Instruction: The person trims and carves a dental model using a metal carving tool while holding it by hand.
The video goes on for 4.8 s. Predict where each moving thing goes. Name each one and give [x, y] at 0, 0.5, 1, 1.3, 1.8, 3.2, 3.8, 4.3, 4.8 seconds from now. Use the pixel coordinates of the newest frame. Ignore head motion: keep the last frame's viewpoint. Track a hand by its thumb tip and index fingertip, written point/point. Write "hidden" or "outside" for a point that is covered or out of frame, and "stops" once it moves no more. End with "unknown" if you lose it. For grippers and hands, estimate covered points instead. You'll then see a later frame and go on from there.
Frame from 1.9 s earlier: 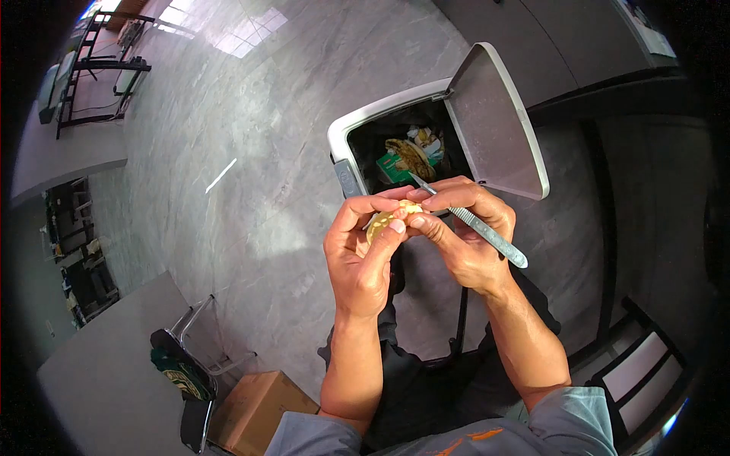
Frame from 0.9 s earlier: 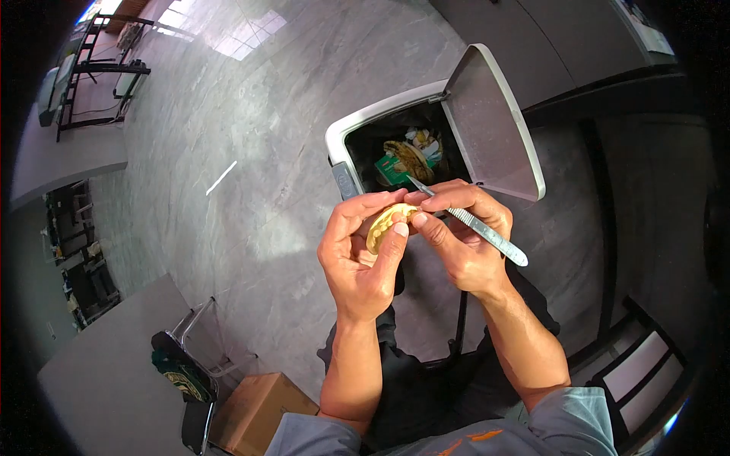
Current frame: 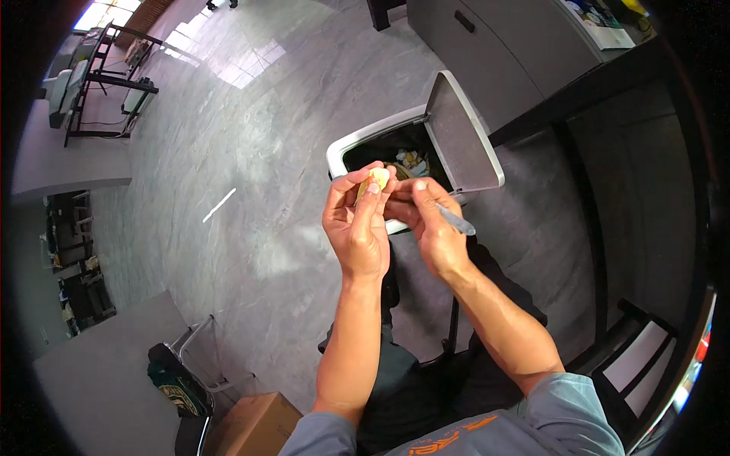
yellow dental model: [374, 182] [364, 176] [377, 189] [375, 193] [397, 244] [384, 209] [377, 208] [377, 210] [381, 214]
metal carving scalpel: [449, 217] [451, 214] [436, 236] [435, 231] [451, 208] [452, 208] [447, 209] [447, 231] [446, 239]
left hand: [371, 185]/[365, 172] [365, 178]/[355, 161] [387, 187]/[336, 150] [387, 191]/[340, 154] [396, 255]/[391, 244] [399, 209]/[393, 193] [391, 207]/[387, 192] [392, 207]/[386, 192] [397, 212]/[390, 197]
right hand: [421, 181]/[395, 188] [435, 179]/[411, 186] [418, 218]/[413, 210] [414, 210]/[416, 206] [434, 185]/[422, 195] [422, 198]/[425, 191] [421, 196]/[429, 181] [412, 214]/[424, 209] [413, 222]/[431, 221]

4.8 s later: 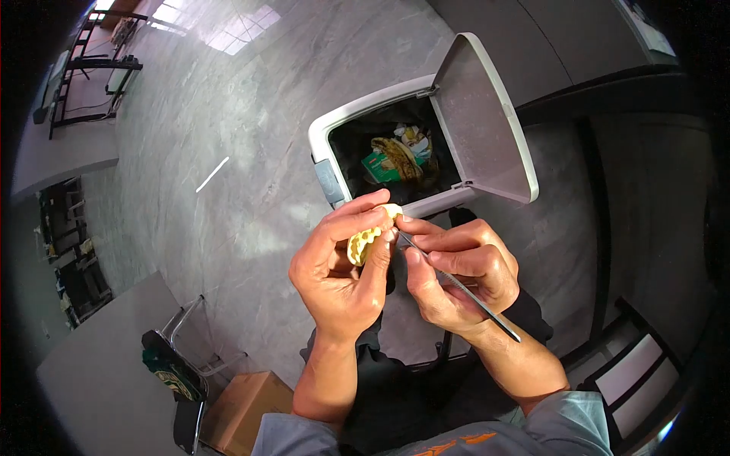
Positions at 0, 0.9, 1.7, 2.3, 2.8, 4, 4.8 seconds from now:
metal carving scalpel: [455, 282] [458, 282] [459, 280] [459, 279] [459, 277] [462, 263] [465, 263]
right hand: [411, 252]/[436, 255] [413, 248]/[434, 253] [412, 249]/[432, 252] [412, 249]/[432, 252] [412, 248]/[431, 253] [411, 241]/[425, 242] [415, 241]/[428, 245]

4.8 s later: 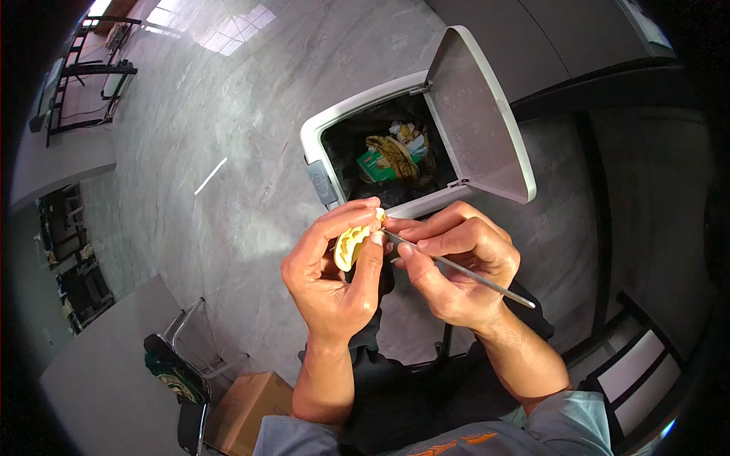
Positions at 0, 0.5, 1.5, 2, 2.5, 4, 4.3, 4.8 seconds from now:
yellow dental model: [355, 238] [357, 234] [357, 232] [356, 229] [358, 217] [321, 215] [375, 313] outside
metal carving scalpel: [459, 268] [457, 274] [456, 272] [463, 256] [467, 242] [486, 332] [496, 422] outside
left hand: [377, 232]/[371, 213] [378, 232]/[367, 207] [377, 231]/[369, 205] [378, 233]/[363, 201] [377, 225]/[364, 188] [335, 221]/[324, 190] [384, 321]/[376, 292] outside
right hand: [406, 246]/[419, 249] [406, 247]/[417, 248] [404, 249]/[416, 249] [413, 241]/[429, 242] [419, 225]/[434, 223] [477, 316]/[453, 306] [495, 417]/[485, 409] outside

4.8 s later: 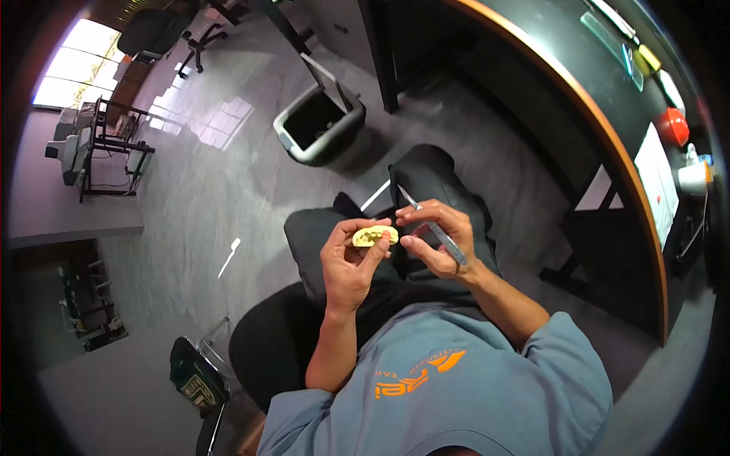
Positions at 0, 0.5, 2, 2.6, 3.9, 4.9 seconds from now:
yellow dental model: [374, 236] [403, 274] [385, 270] [385, 275] [390, 280] [383, 270]
metal carving scalpel: [436, 229] [456, 270] [442, 275] [438, 267] [431, 267] [430, 268]
left hand: [385, 238]/[374, 222] [411, 284]/[401, 259] [389, 276]/[388, 251] [396, 276]/[378, 260] [399, 276]/[378, 268] [393, 273]/[374, 264]
right hand: [406, 238]/[407, 219] [422, 283]/[430, 267] [401, 289]/[416, 269] [408, 274]/[410, 265] [407, 271]/[401, 263] [402, 270]/[403, 262]

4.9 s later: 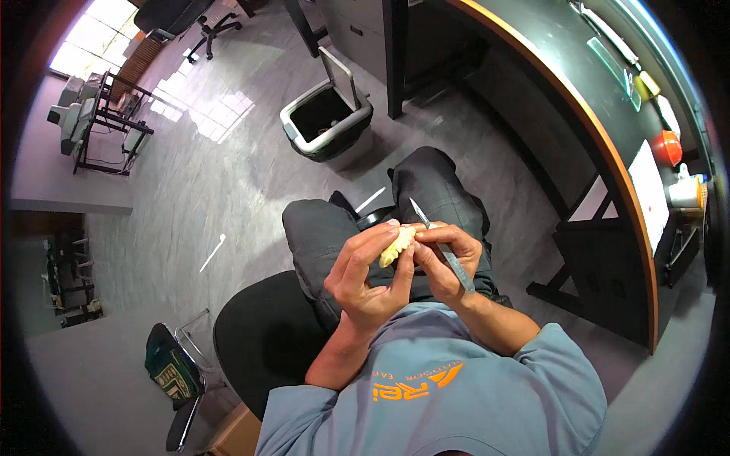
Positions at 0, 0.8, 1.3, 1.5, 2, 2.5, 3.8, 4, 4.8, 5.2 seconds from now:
yellow dental model: [397, 244] [356, 234] [375, 226] [365, 222] [352, 225] [366, 232] [376, 232] [377, 231] [366, 225] [359, 223]
metal carving scalpel: [443, 246] [444, 226] [444, 224] [443, 223] [437, 215] [450, 219] [451, 222] [451, 220] [450, 217] [451, 213]
left hand: [407, 246]/[394, 231] [357, 240]/[352, 205] [377, 227]/[373, 203] [367, 225]/[363, 202] [355, 227]/[348, 205] [371, 234]/[362, 210] [376, 234]/[370, 213] [378, 233]/[372, 213] [367, 226]/[360, 207] [364, 227]/[355, 208]
right hand: [414, 248]/[416, 239] [425, 211]/[416, 212] [430, 209]/[431, 203] [430, 208]/[429, 203] [429, 203]/[430, 203] [441, 208]/[441, 207] [440, 210]/[441, 210] [441, 208]/[440, 207] [440, 206]/[439, 205] [438, 199]/[440, 190]

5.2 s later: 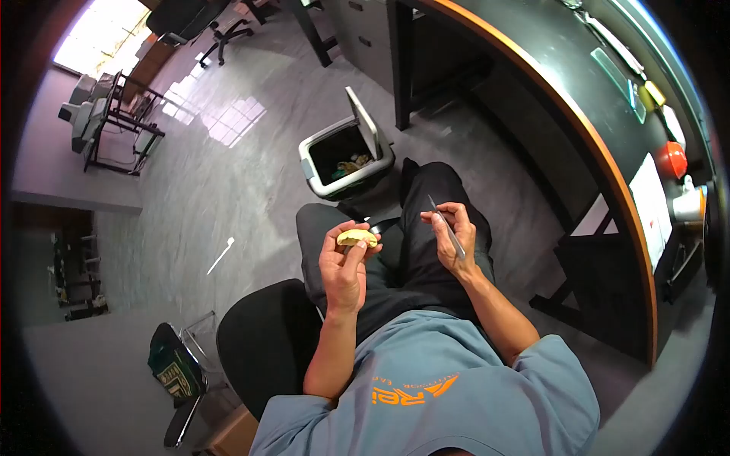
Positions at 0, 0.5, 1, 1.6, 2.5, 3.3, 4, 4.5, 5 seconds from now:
yellow dental model: [357, 237] [330, 231] [329, 234] [316, 232] [339, 229] [337, 231] [340, 231] [337, 231] [335, 241]
metal carving scalpel: [448, 229] [421, 224] [412, 266] [387, 299] [424, 258] [421, 254] [413, 255] [408, 257] [395, 257]
left hand: [362, 241]/[353, 223] [338, 236]/[326, 218] [338, 238]/[320, 220] [323, 233]/[305, 220] [339, 231]/[330, 215] [338, 232]/[329, 216] [341, 233]/[332, 217] [341, 233]/[330, 217] [342, 245]/[325, 231]
right hand: [436, 215]/[438, 206] [401, 215]/[399, 211] [386, 265]/[387, 260] [365, 293]/[364, 286] [399, 244]/[405, 236] [401, 245]/[407, 237] [388, 244]/[395, 236] [382, 246]/[386, 237] [372, 251]/[375, 241]

